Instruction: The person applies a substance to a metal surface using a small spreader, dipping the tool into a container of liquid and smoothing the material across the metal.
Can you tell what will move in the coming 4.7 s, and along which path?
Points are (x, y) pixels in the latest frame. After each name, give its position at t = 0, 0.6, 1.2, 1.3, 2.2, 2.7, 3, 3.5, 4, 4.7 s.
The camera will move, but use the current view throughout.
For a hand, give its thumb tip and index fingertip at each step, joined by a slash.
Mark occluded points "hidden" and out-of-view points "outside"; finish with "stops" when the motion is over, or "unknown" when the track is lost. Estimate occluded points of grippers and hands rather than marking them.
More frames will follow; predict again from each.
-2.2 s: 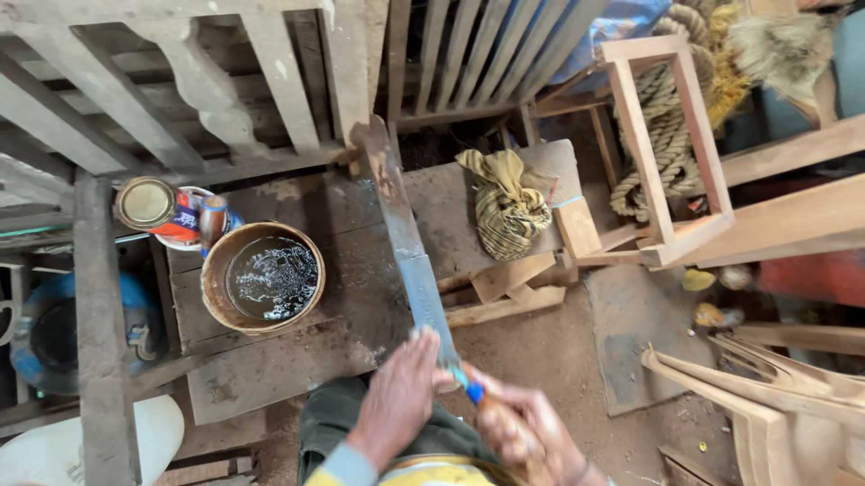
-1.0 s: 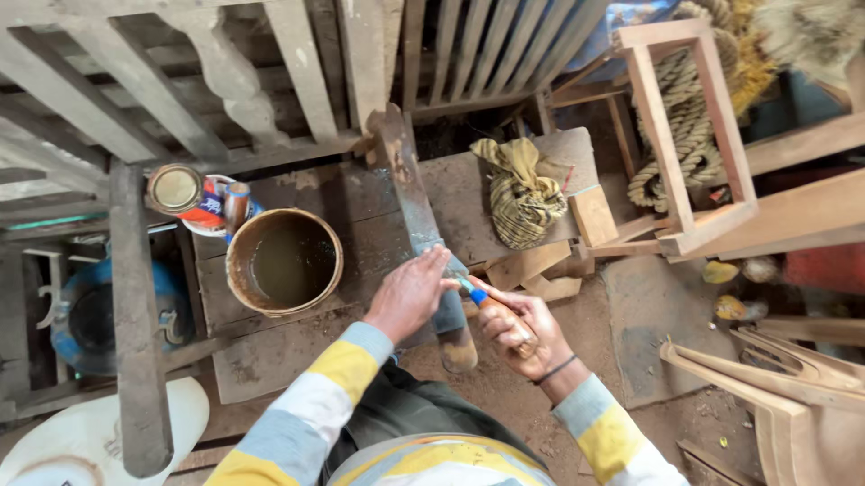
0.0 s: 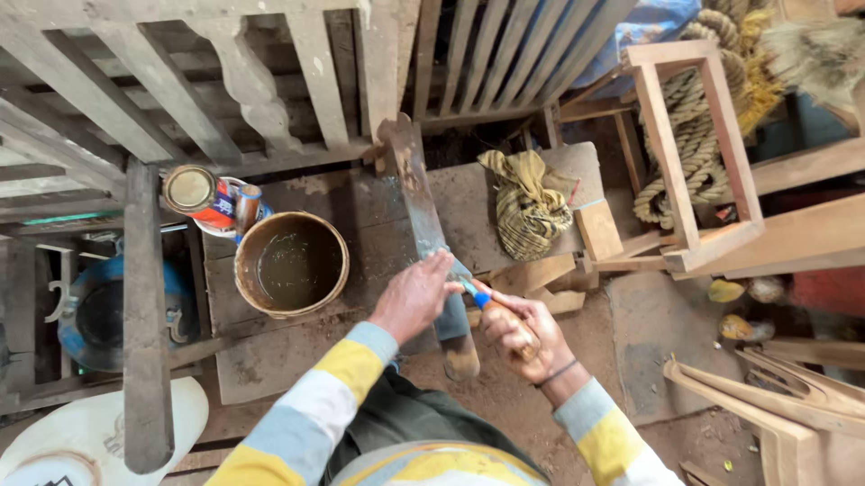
chisel with wooden handle and blue collar: (478, 296) (476, 302) (489, 349) (498, 395) (482, 337) (483, 327) (483, 323) (487, 330) (484, 351) (469, 301)
left hand: (454, 286)/(450, 264) (452, 289)/(446, 261) (455, 340)/(464, 326) (471, 368)/(469, 336) (451, 335)/(456, 324) (444, 332)/(459, 315) (449, 317)/(456, 309) (458, 323)/(456, 293) (446, 343)/(463, 334) (448, 295)/(442, 266)
right hand: (498, 294)/(475, 281) (492, 301)/(472, 286) (507, 351)/(485, 333) (519, 383)/(491, 359) (499, 334)/(479, 324) (498, 327)/(482, 313) (503, 325)/(479, 311) (502, 335)/(475, 318) (503, 352)/(478, 329) (490, 303)/(468, 289)

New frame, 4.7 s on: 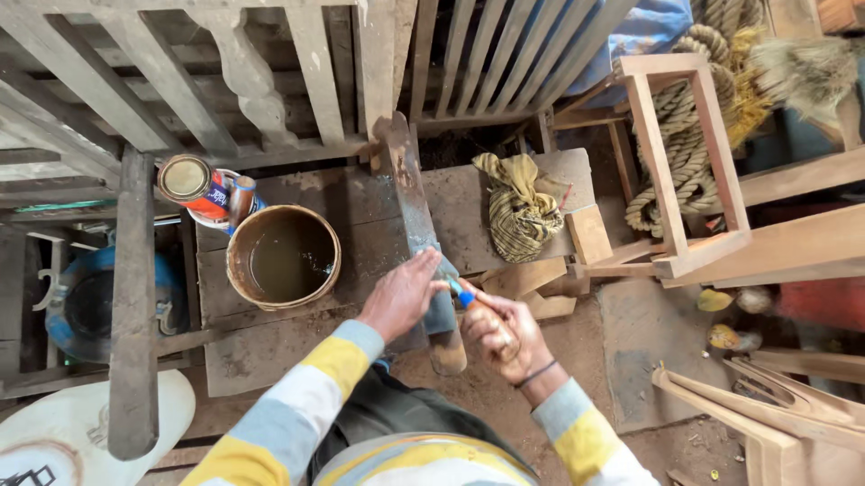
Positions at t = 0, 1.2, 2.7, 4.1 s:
chisel with wooden handle and blue collar: (462, 296) (481, 385) (475, 385) (460, 312)
left hand: (443, 290)/(437, 262) (439, 362)/(447, 346) (435, 361)/(438, 328) (434, 306)/(431, 289)
right hand: (483, 296)/(461, 282) (499, 379)/(475, 358) (484, 388)/(463, 359) (475, 309)/(460, 299)

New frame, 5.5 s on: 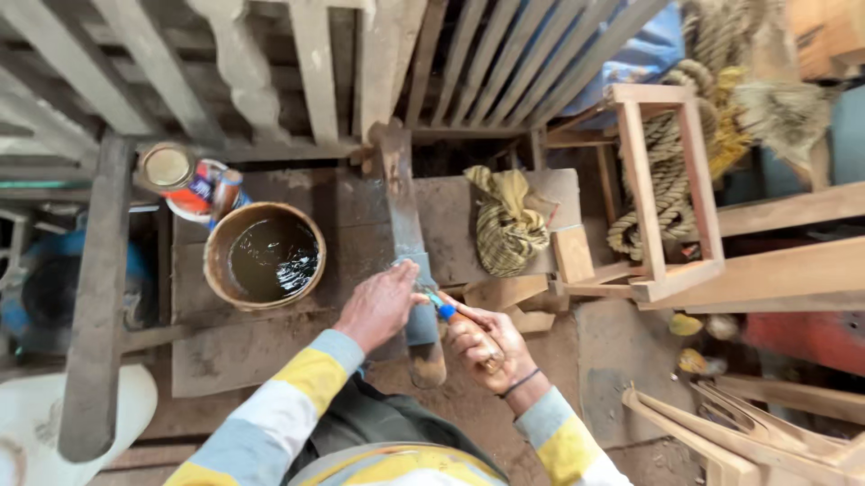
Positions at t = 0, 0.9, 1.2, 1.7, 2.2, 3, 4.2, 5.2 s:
chisel with wooden handle and blue collar: (442, 308) (469, 322) (445, 343) (293, 250) (274, 250) (325, 255) (268, 249) (426, 314)
left hand: (422, 298)/(411, 266) (393, 252)/(378, 220) (365, 241)/(377, 238) (211, 199)/(231, 203) (192, 243)/(203, 249) (254, 176)/(266, 182) (233, 262)/(243, 211) (351, 239)/(368, 223)
right hand: (463, 305)/(438, 292) (507, 329)/(465, 291) (483, 347)/(435, 304) (305, 263)/(299, 242) (271, 254)/(274, 241) (357, 269)/(336, 252) (288, 254)/(277, 250) (465, 333)/(432, 306)

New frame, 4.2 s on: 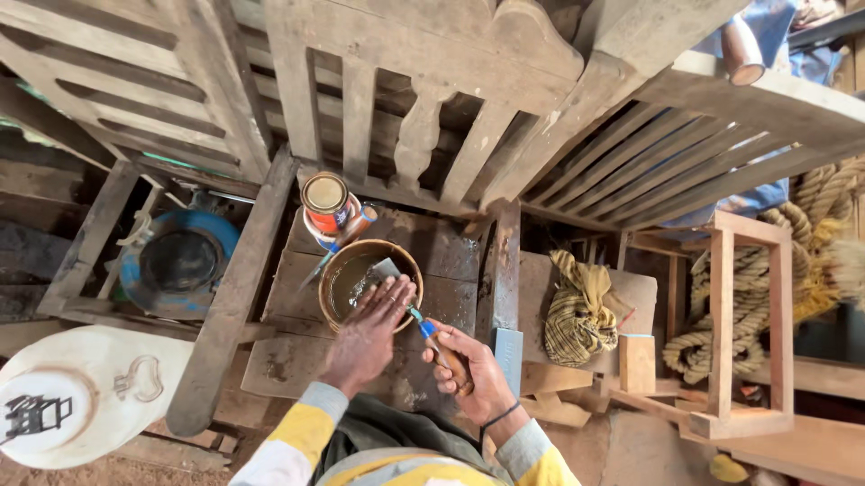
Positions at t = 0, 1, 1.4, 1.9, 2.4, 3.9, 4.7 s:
chisel with wooden handle and blue collar: (423, 323) (577, 437) outside outside outside (560, 434) (568, 442)
left hand: (386, 324)/(412, 284) (519, 345)/(528, 330) (586, 433)/(583, 426) (578, 456)/(574, 432) (561, 407)/(552, 379) (397, 314)/(378, 291) (388, 308)/(372, 278)
right hand: (446, 335)/(428, 324) (618, 471)/(578, 428) outside outside outside (593, 461)/(567, 435) (600, 469)/(576, 449)

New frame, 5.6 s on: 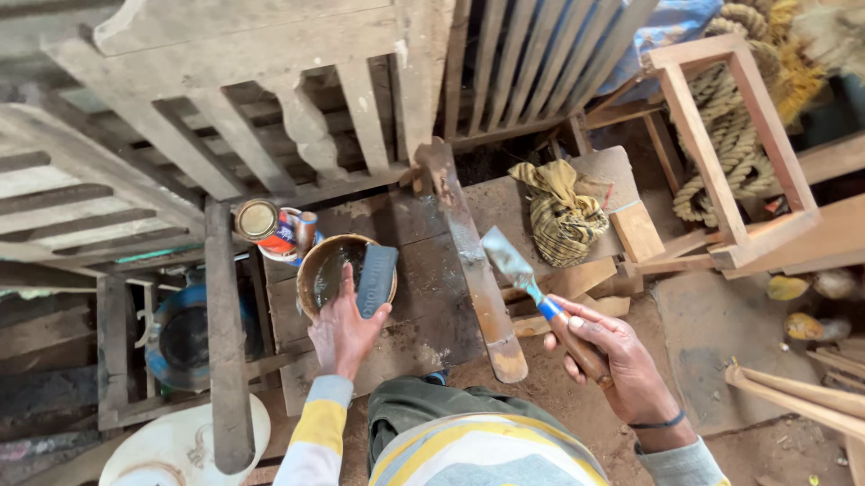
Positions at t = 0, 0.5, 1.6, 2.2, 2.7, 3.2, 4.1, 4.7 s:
chisel with wooden handle and blue collar: (543, 302) (607, 306) (606, 323) (610, 330) (605, 335) (589, 321) (557, 319) (583, 325)
blue-grey sharpening stone: (376, 281) (484, 292) (477, 299) stops
left hand: (387, 308)/(343, 261) (507, 316)/(479, 271) (518, 375)/(514, 315) (505, 367)/(503, 311) (521, 359)/(511, 304) (508, 307)/(493, 260) (357, 270)/(357, 261) (508, 374)/(512, 322)
right hand: (577, 320)/(549, 303) (643, 335)/(610, 312) (639, 349)/(606, 327) (644, 358)/(613, 334) (639, 363)/(605, 338) (620, 347)/(589, 324) (585, 339)/(560, 324) (612, 351)/(581, 330)

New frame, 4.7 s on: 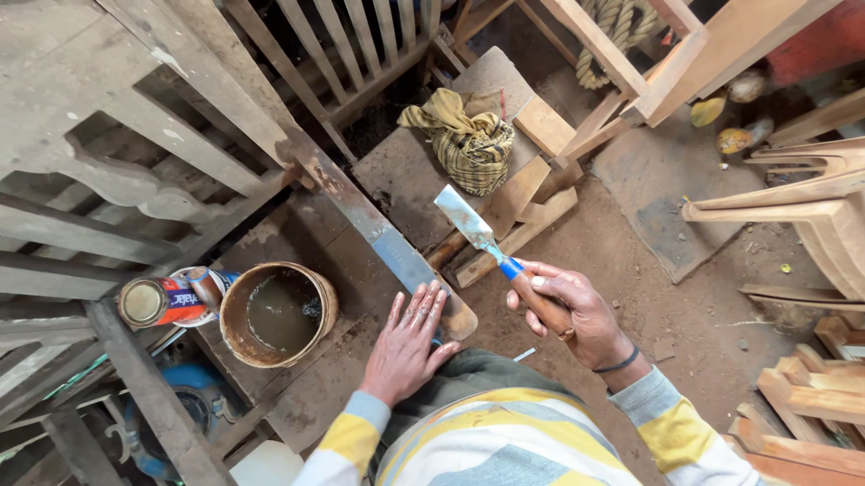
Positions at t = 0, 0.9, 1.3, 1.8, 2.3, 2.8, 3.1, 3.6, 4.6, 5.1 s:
chisel with wooden handle and blue collar: (506, 263) (478, 292) (461, 309) (461, 308) (452, 320) (451, 311) (462, 307) (474, 306) (474, 288) (465, 286)
left hand: (458, 341)/(443, 287) (399, 228)/(404, 213) (375, 238)/(389, 228) (377, 265)/(385, 224) (407, 259)/(385, 233) (347, 241)/(394, 247) (373, 256)/(395, 264) (371, 265)/(406, 258) (373, 273)/(380, 249) (361, 264)/(371, 261)
right hand: (540, 279)/(508, 266) (525, 304)/(476, 291) (491, 321)/(454, 308) (479, 315)/(452, 286) (472, 323)/(438, 303) (471, 312)/(443, 295) (488, 311)/(463, 289) (492, 313)/(474, 292) (489, 303)/(478, 275) (483, 301)/(471, 274)

